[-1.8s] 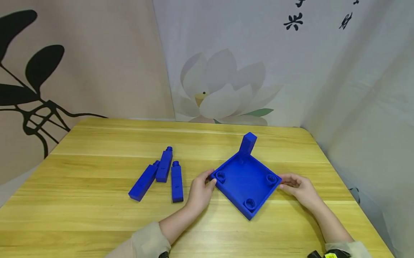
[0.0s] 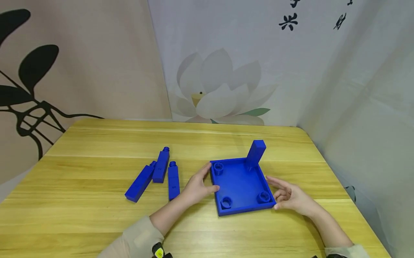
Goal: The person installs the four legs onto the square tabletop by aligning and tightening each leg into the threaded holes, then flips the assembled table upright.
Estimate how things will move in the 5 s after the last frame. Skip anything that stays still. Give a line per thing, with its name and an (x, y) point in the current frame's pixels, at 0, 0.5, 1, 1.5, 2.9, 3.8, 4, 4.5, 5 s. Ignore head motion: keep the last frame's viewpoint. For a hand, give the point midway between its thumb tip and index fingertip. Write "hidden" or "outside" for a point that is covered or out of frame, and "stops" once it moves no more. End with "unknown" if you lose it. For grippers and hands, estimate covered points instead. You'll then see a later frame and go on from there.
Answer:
left hand: (211, 174) (208, 172) (207, 171) (206, 168) (162, 168) (140, 173) (138, 177) (138, 183) (136, 185)

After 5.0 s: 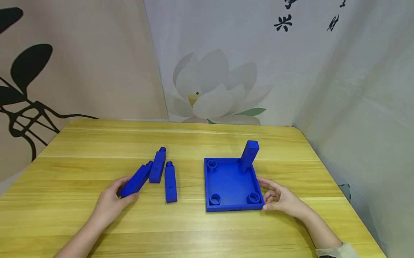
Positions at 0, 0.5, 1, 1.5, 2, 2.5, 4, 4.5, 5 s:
blue table leg with threaded tip: (135, 181) (134, 181) (131, 176) (137, 170) (150, 163) (161, 154) (199, 144) (204, 142) (210, 146)
left hand: (132, 185) (128, 185) (124, 181) (129, 176) (139, 170) (148, 160) (189, 135) (199, 131) (205, 132)

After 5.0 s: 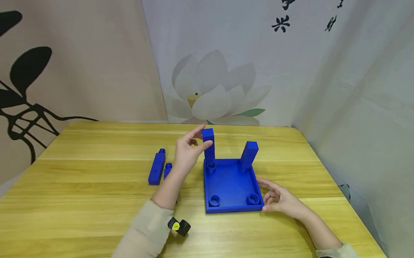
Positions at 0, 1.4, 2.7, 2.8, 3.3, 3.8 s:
blue table leg with threaded tip: (209, 147) (213, 154) stops
left hand: (205, 133) (212, 143) stops

